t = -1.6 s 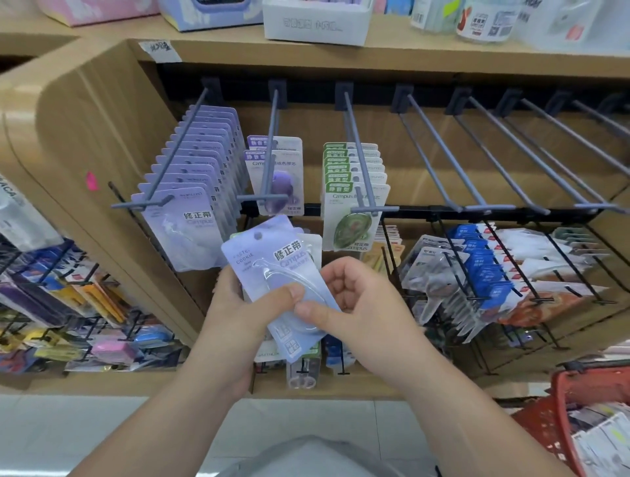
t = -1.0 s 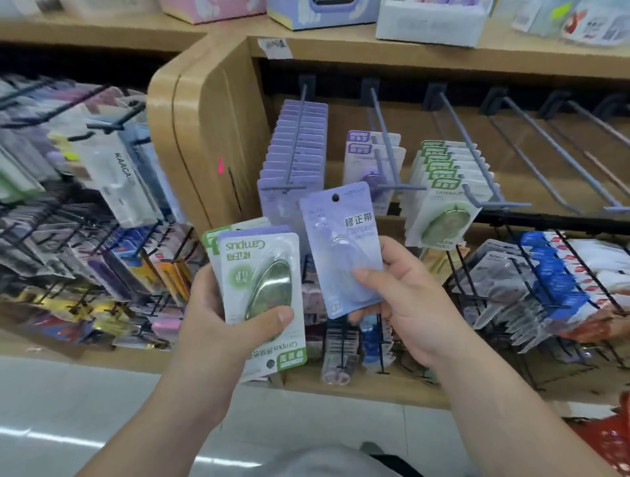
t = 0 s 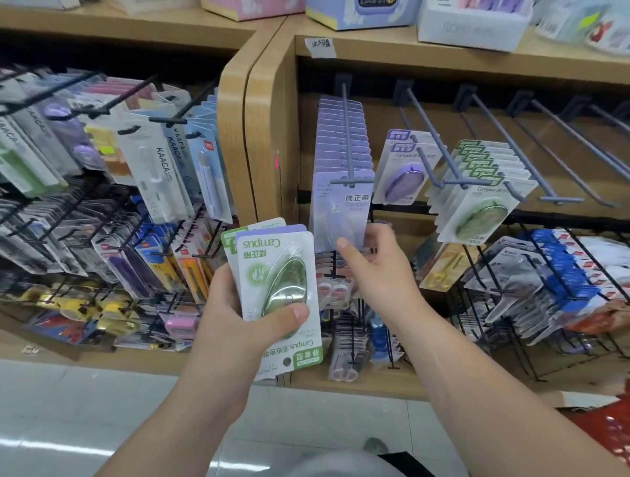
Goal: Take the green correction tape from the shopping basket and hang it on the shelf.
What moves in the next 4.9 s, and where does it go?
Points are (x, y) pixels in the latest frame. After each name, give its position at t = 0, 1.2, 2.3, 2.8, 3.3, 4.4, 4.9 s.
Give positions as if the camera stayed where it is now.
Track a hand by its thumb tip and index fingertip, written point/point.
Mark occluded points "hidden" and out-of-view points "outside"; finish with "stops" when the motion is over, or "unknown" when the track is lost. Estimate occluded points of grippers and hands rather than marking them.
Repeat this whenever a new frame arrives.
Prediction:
lavender correction tape pack: (271, 229) (424, 294) (446, 307) (439, 296) (399, 284) (338, 216) (344, 213)
green correction tape pack: (281, 301) (502, 266) (486, 232) (485, 216) stops
green correction tape pack: hidden hidden hidden hidden hidden (281, 286) (327, 289)
green correction tape pack: hidden hidden hidden hidden hidden (239, 252) (281, 252)
left hand: (303, 322)/(274, 263) (445, 303)/(417, 262) (478, 323)/(426, 279) (469, 312)/(422, 265) (419, 316)/(373, 261) (265, 275)/(264, 248) (315, 280)/(310, 250)
right hand: (342, 236)/(354, 226) (550, 270)/(535, 259) (518, 198)/(503, 213) (516, 222)/(519, 229) (402, 287)/(398, 273) (342, 214)/(347, 209) (375, 242)/(379, 243)

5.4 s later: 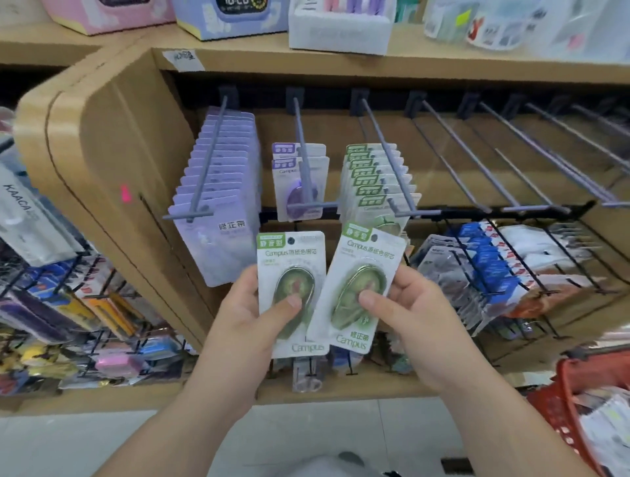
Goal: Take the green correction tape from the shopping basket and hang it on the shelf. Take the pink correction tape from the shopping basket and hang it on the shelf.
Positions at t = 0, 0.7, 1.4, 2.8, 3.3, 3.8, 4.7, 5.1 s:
green correction tape pack: (360, 287) (405, 259) (408, 239) hidden hidden hidden hidden hidden
green correction tape pack: (292, 293) (306, 287) (377, 271) (367, 242) hidden hidden hidden hidden
red shopping basket: (591, 413) (591, 413) (591, 413) (591, 413) (591, 413) outside outside outside
left hand: (295, 297)/(294, 265) (312, 281)/(314, 265) (392, 277)/(382, 261) (377, 291)/(378, 300) (575, 413)/(553, 398) outside/(601, 401) outside/(605, 415) outside
right hand: (360, 300)/(355, 270) (406, 264)/(401, 253) (412, 260)/(412, 251) (454, 301)/(446, 296) outside outside outside outside

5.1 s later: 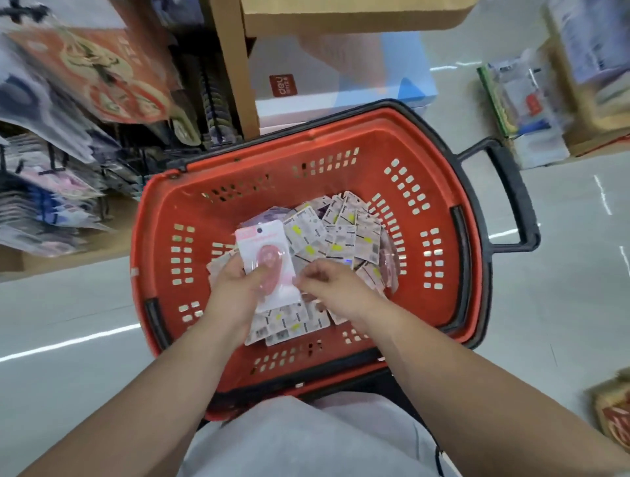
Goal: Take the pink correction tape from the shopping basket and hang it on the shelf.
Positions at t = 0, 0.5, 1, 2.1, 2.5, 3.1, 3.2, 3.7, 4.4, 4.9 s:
pink correction tape pack: (268, 266) (262, 289) (297, 268) hidden hidden hidden hidden hidden hidden hidden
pink correction tape pack: hidden (386, 252) (339, 237) (285, 264) (288, 260) (280, 220) hidden hidden hidden hidden
pink correction tape pack: hidden hidden hidden (384, 243) (369, 236) (312, 240) (303, 243) (298, 249) (282, 258) (243, 258)
pink correction tape pack: hidden hidden hidden hidden hidden hidden hidden (380, 244) (359, 230) (282, 240)
left hand: (279, 255)/(277, 251) (269, 280)/(266, 273) (303, 245)/(301, 248) (291, 263)/(291, 247) (295, 257)/(296, 244) (305, 217)/(303, 218) (312, 231)/(309, 223) (306, 243)/(305, 233) (289, 249)/(289, 237) (257, 240)/(258, 226)
right hand: (293, 279)/(297, 277) (369, 282)/(370, 283) (357, 256)/(350, 251) (380, 258)/(389, 258) (385, 246)/(389, 244) (330, 254)/(327, 246) (324, 248)/(323, 243) (386, 248)/(392, 251) (386, 244)/(373, 250) (304, 262)/(300, 258)

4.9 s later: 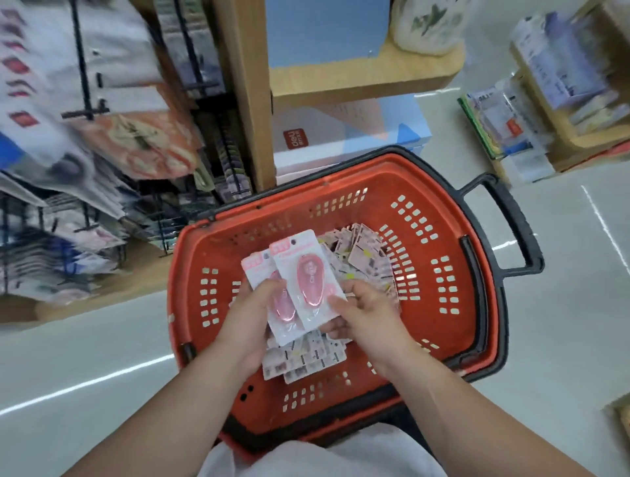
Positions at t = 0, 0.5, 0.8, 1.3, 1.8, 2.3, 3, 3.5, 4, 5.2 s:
pink correction tape pack: (309, 279) (262, 328) (259, 331) (284, 317) hidden hidden hidden hidden hidden hidden
pink correction tape pack: hidden hidden hidden (342, 261) (279, 318) (251, 335) (277, 329) (280, 309) (249, 324) (239, 352)
green correction tape pack: hidden hidden hidden hidden (321, 271) (298, 280) (340, 275) (315, 290) (283, 304) (276, 332)
left hand: (286, 281)/(284, 267) (276, 318)/(262, 299) (277, 318)/(257, 300) (296, 304)/(279, 291) (291, 307)/(279, 293) (263, 323)/(239, 306) (285, 319)/(269, 302) (293, 295)/(285, 279) (269, 302)/(254, 288) (257, 333)/(239, 310)
right hand: (331, 298)/(326, 294) (342, 253)/(351, 252) (352, 253)/(362, 256) (356, 270)/(347, 264) (298, 317)/(308, 320) (299, 281)/(290, 256) (347, 276)/(349, 251) (328, 289)/(320, 280) (309, 272)/(309, 268) (324, 312)/(324, 288)

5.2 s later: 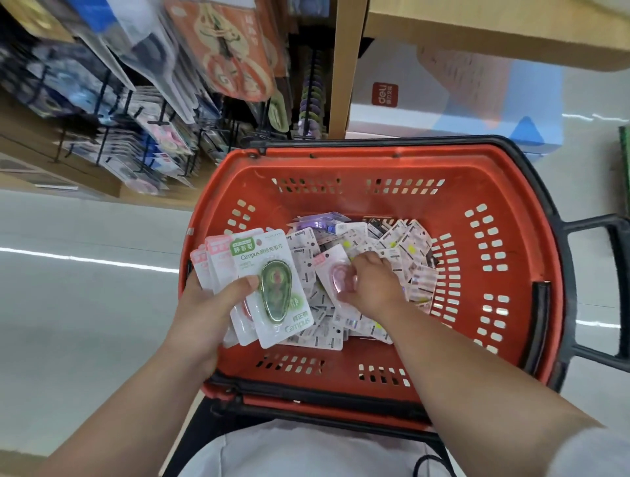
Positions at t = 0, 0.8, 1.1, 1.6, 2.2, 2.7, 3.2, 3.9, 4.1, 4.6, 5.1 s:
pink correction tape pack: (232, 290) outside outside outside hidden hidden hidden hidden hidden hidden hidden
green correction tape pack: (273, 287) (13, 285) outside outside outside outside outside outside outside hidden outside
pink correction tape pack: (338, 279) (237, 251) outside outside hidden hidden outside outside stops
left hand: (257, 281)/(250, 251) (5, 274)/(38, 236) outside outside outside outside unknown
right hand: (340, 295)/(351, 271) (259, 251)/(276, 237) (35, 237)/(45, 216) outside outside outside outside outside outside outside outside

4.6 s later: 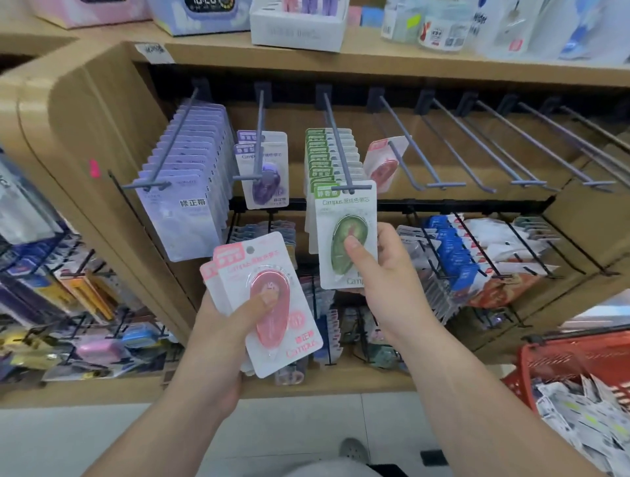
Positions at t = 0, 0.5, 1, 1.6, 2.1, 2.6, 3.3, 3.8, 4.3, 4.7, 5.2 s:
pink correction tape pack: hidden hidden hidden hidden hidden hidden hidden hidden (358, 217) (371, 221) (359, 223)
pink correction tape pack: hidden hidden hidden hidden hidden hidden hidden hidden hidden (361, 251) (381, 283)
pink correction tape pack: hidden hidden hidden hidden hidden hidden (379, 288) (372, 286) (377, 284) (402, 280) (436, 244)
pink correction tape pack: hidden hidden hidden (335, 283) (397, 281) (430, 283) (470, 241) (457, 232) (411, 191) (481, 177) (481, 177)
pink correction tape pack: (268, 304) (275, 284) (289, 286) (411, 249) (415, 206) (442, 170) (442, 170) (442, 170) hidden hidden hidden
green correction tape pack: (346, 235) (338, 219) (341, 207) stops
left hand: (273, 291)/(266, 264) (279, 279)/(272, 253) (301, 283)/(296, 263) (337, 288)/(321, 257) (391, 281)/(347, 251) (407, 281)/(373, 255) (400, 271)/(360, 248) (388, 271)/(355, 248) (391, 263)/(359, 240) (422, 266)/(379, 241) (383, 257)/(364, 234)
right hand: (348, 237)/(346, 227) (337, 227)/(336, 218) (292, 306)/(309, 279) (407, 264)/(406, 250) (409, 212)/(406, 212) (418, 237)/(413, 242) (434, 253)/(431, 238) (426, 243)/(432, 229) (403, 207)/(400, 211) (406, 296)/(408, 269) (436, 252)/(437, 237)

